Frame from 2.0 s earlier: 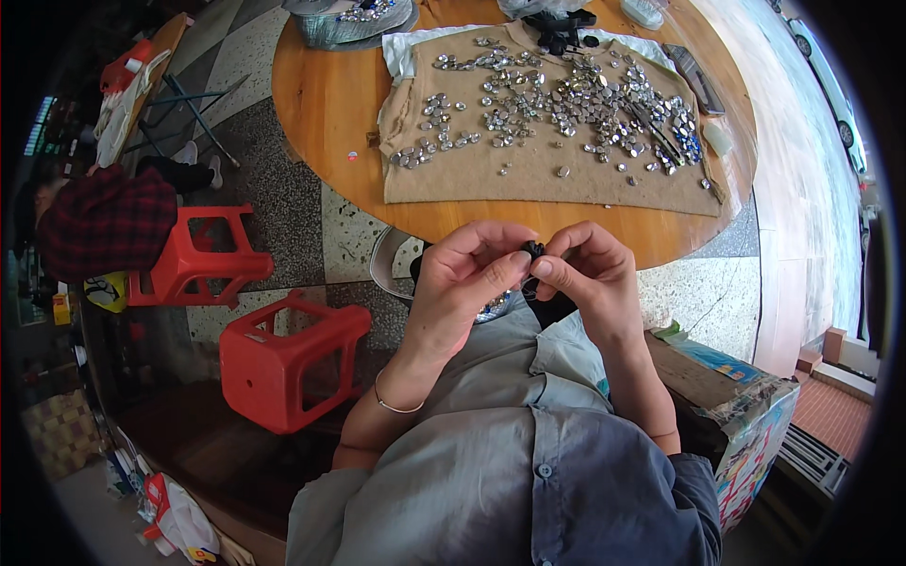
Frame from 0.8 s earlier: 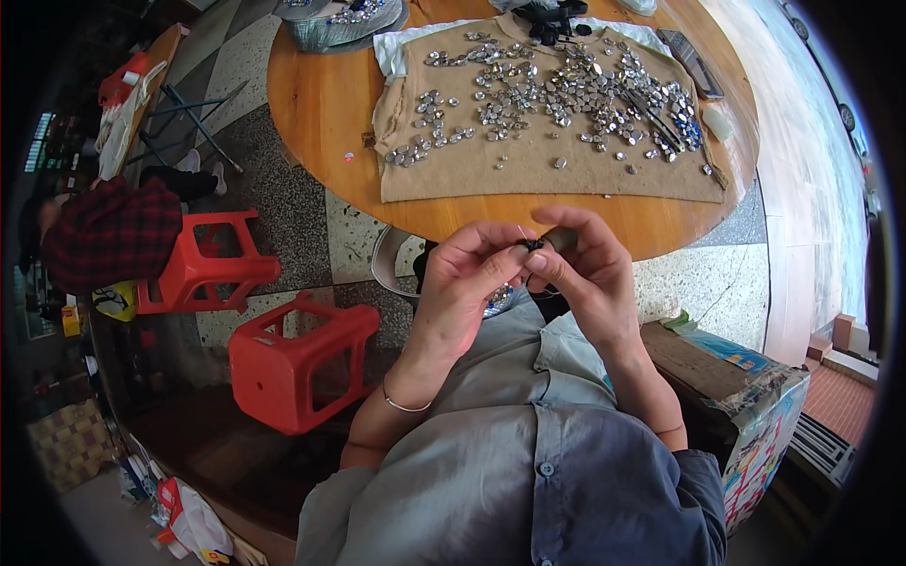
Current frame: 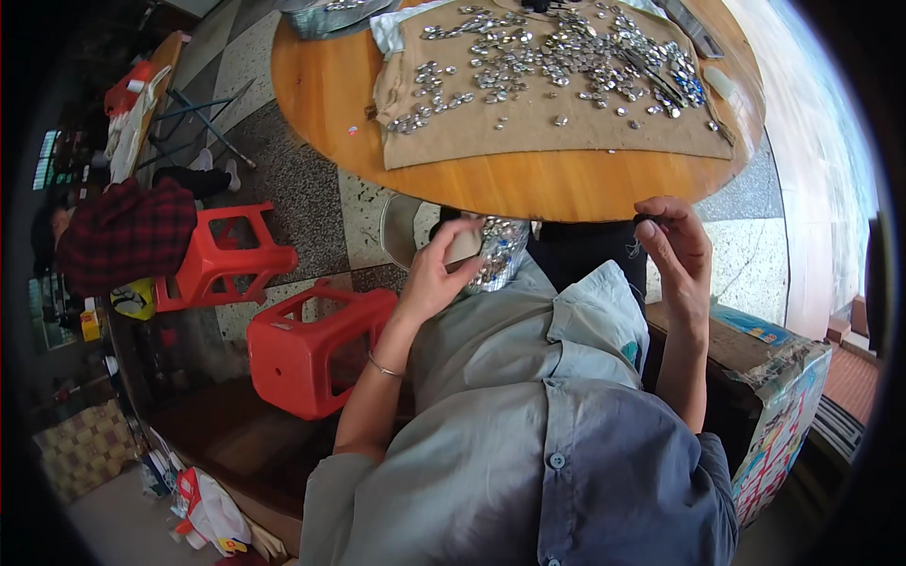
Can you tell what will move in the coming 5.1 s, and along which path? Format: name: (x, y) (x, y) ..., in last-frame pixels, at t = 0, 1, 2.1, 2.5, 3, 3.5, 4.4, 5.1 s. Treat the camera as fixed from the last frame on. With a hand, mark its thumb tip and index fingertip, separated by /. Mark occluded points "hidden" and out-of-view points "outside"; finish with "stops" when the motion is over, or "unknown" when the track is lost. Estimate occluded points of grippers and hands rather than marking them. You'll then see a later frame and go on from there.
silver jeweled sun visor: (484, 252) (344, 249) (418, 232) (418, 236) (418, 242) (384, 194) (568, 213) (538, 212)
small black flower ornament: (644, 221) hidden hidden hidden hidden hidden (526, 232) (510, 208)
left hand: (483, 257)/(469, 231) (337, 255)/(325, 232) (465, 271)/(424, 207) (477, 280)/(438, 207) (477, 281)/(447, 211) (472, 257)/(476, 212) (543, 275)/(505, 178) (533, 252)/(516, 178)
right hand: (648, 225)/(648, 203) (611, 316)/(612, 291) (496, 264)/(481, 251) (494, 268)/(483, 253) (495, 270)/(484, 255) (488, 248)/(487, 233) (565, 177)/(540, 138) (580, 189)/(534, 157)

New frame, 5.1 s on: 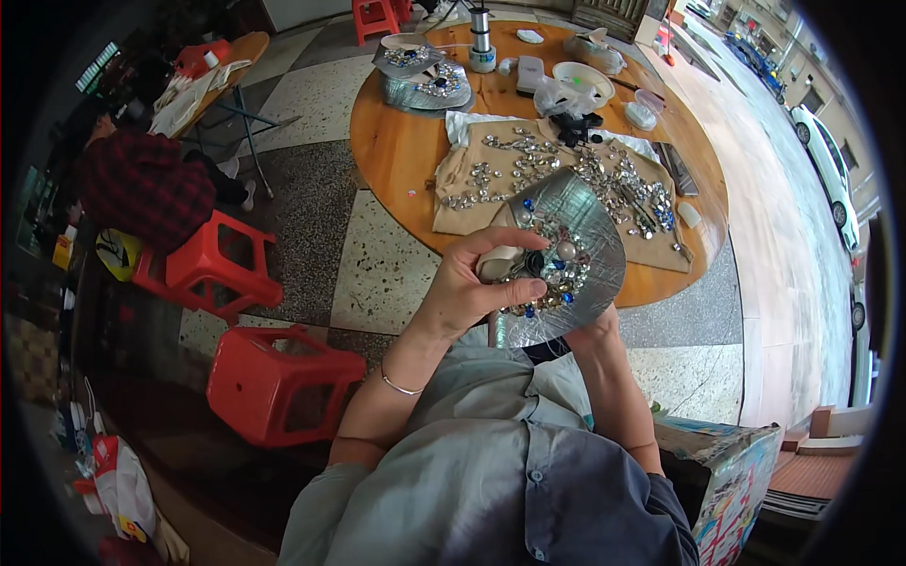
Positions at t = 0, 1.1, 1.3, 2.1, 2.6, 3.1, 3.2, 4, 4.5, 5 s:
silver jeweled sun visor: (556, 258) (375, 206) (422, 204) (458, 227) (471, 235) (455, 226) (442, 222) (426, 215) (448, 228) (454, 230)
small black flower ornament: (531, 263) (352, 229) (389, 217) (425, 237) (445, 244) (424, 231) (412, 226) (407, 221) (437, 239) (444, 236)
needle with white thread: hidden hidden hidden hidden hidden hidden (569, 208) (674, 219) (719, 234) (731, 250)
left hand: (540, 296)/(539, 245) (371, 245)/(345, 212) (403, 243)/(382, 200) (427, 254)/(420, 219) (453, 260)/(438, 231) (436, 234)/(407, 218) (428, 234)/(399, 216) (420, 229)/(401, 209) (430, 248)/(415, 209) (448, 249)/(430, 211)

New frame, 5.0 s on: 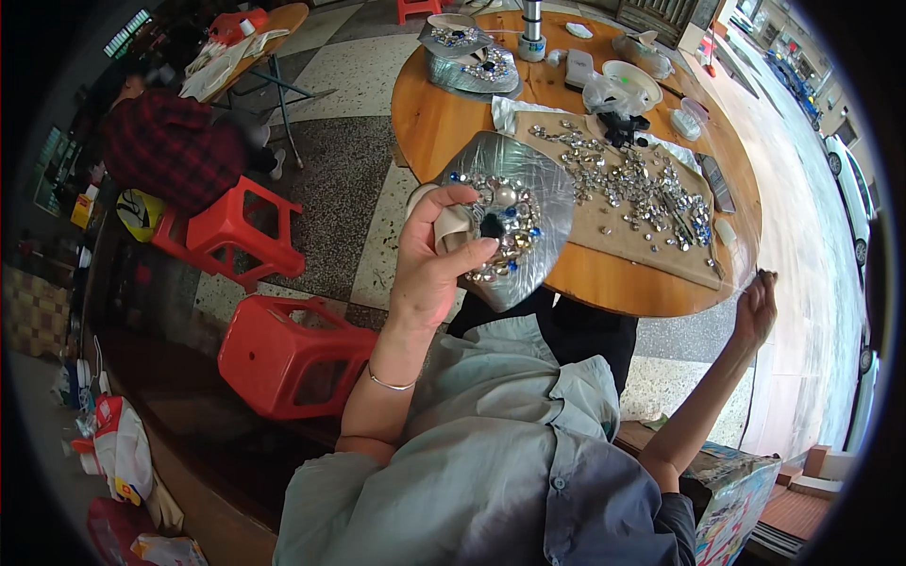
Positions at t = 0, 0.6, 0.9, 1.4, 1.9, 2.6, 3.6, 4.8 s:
silver jeweled sun visor: (503, 221) (539, 236) (541, 237) (557, 243) (562, 259) (333, 223) (310, 189) (596, 289)
small black flower ornament: (491, 226) (552, 250) (560, 256) (568, 258) (553, 251) hidden (299, 181) (593, 266)
left hand: (494, 240)/(479, 198) (545, 273)/(542, 223) (554, 276)/(550, 207) (568, 276)/(555, 206) (526, 247)/(538, 198) (273, 212)/(296, 182) (300, 196)/(273, 150) (589, 289)/(592, 223)
right hand: (770, 280)/(771, 276) (627, 260)/(629, 246) (585, 262)/(583, 249) (588, 260)/(589, 254) (602, 268)/(584, 261) (776, 330)/(778, 323) (763, 295)/(759, 281) (594, 288)/(600, 249)

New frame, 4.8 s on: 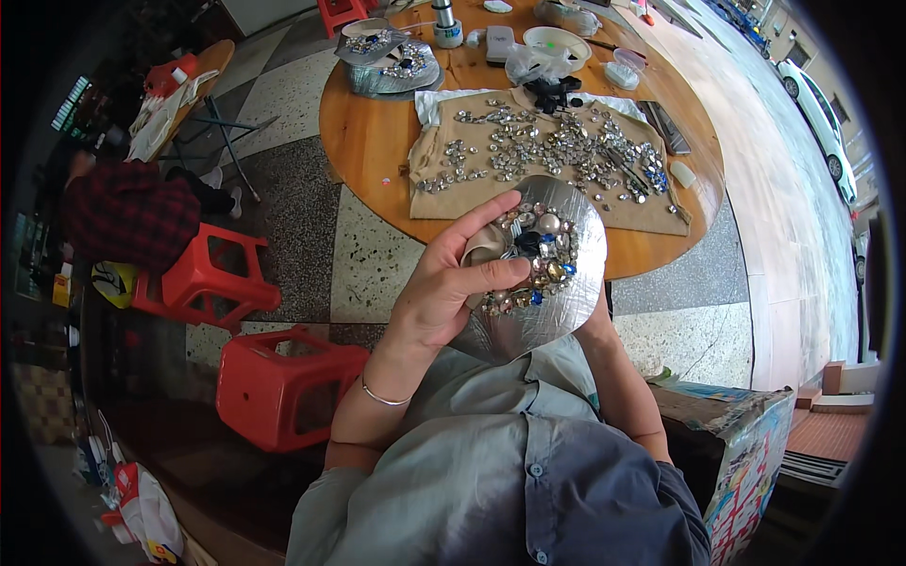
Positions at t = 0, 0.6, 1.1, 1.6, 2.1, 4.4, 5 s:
silver jeweled sun visor: (535, 266) (542, 268) (541, 268) (543, 274) (553, 279) (331, 168) (521, 199)
small black flower ornament: (527, 243) (531, 239) (533, 245) (537, 247) (543, 252) (327, 165) (498, 188)
left hand: (523, 269)/(520, 199) (539, 267)/(534, 210) (530, 270)/(536, 217) (534, 274)/(540, 223) (543, 284)/(547, 228) (313, 180)/(292, 156) (484, 195)/(483, 160)
right hand: (542, 264)/(543, 222) (551, 273)/(549, 242) (562, 264)/(557, 227) (551, 270)/(552, 235) (551, 277)/(546, 243) (705, 232)/(706, 203) (536, 233)/(542, 221)

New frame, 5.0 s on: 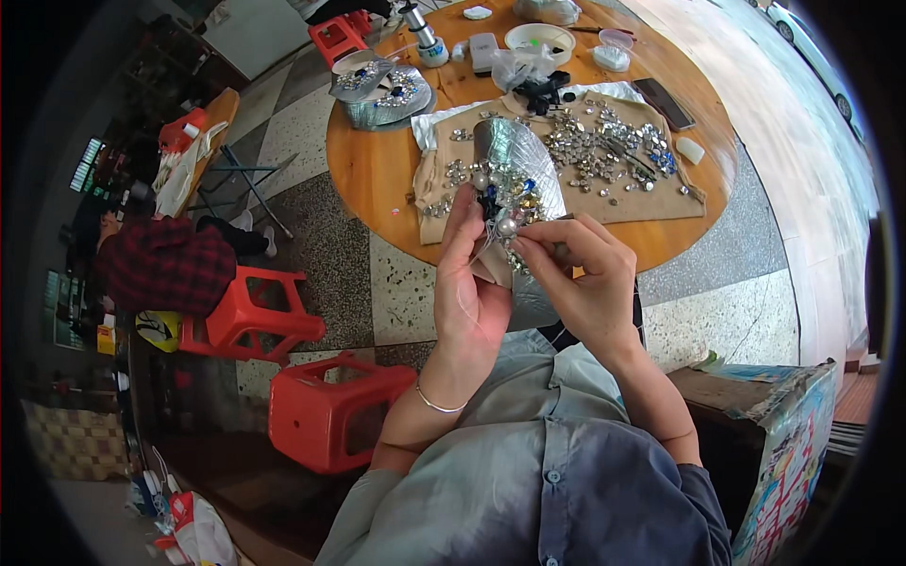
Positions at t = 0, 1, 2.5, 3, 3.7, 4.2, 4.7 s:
silver jeweled sun visor: (512, 212) (519, 205) (518, 214) (521, 209) (531, 214) (527, 215) (521, 216)
small black flower ornament: (488, 205) (507, 216) (522, 229) (537, 228) (550, 236) stops
needle with white thread: (511, 238) (517, 236) (533, 239) (551, 238) (563, 246) (557, 246) (563, 251)
left hand: (474, 216)/(472, 180) (496, 219)/(480, 185) (504, 226)/(490, 199) (537, 241)/(508, 205) (548, 250)/(524, 213) (546, 248)/(521, 208) (549, 254)/(528, 219)
right hand: (528, 244)/(531, 231) (538, 247)/(539, 231) (552, 249)/(546, 234) (561, 247)/(556, 232) (564, 252)/(577, 236) (560, 258)/(568, 237) (568, 260)/(563, 242)

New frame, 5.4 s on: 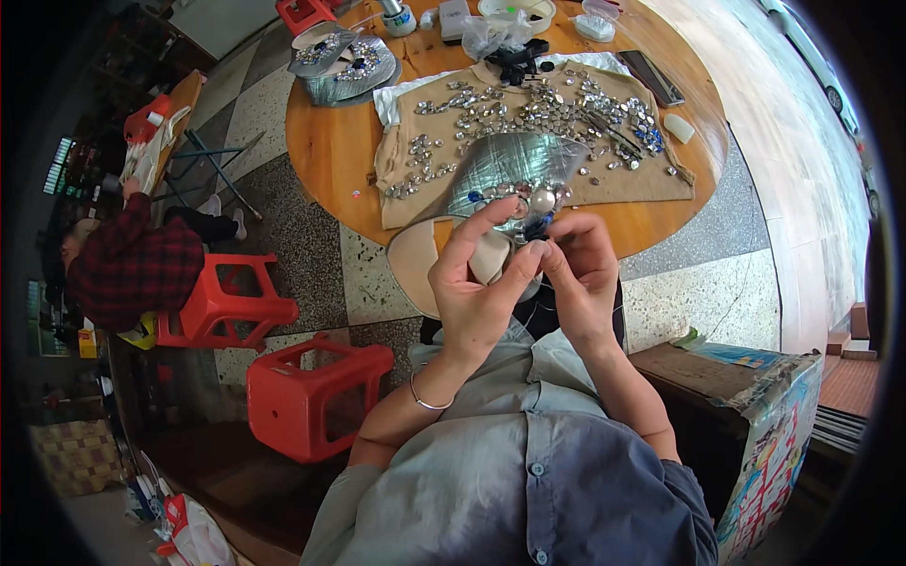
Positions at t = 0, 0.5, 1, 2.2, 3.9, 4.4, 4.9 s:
silver jeweled sun visor: (507, 201) (510, 203) (503, 202) (518, 212) (361, 200) (189, 337) (276, 224)
small black flower ornament: (535, 231) (529, 234) (520, 231) (527, 228) (396, 223) (328, 222) (268, 223)
left hand: (534, 247)/(509, 201) (528, 246)/(500, 200) (521, 250)/(492, 200) (525, 240)/(494, 184) (396, 239)/(385, 211) (210, 312)/(200, 300) (273, 241)/(228, 221)
right hand: (546, 245)/(549, 227) (546, 253)/(566, 233) (539, 257)/(560, 234) (540, 247)/(547, 239) (726, 96)/(693, 56) unknown

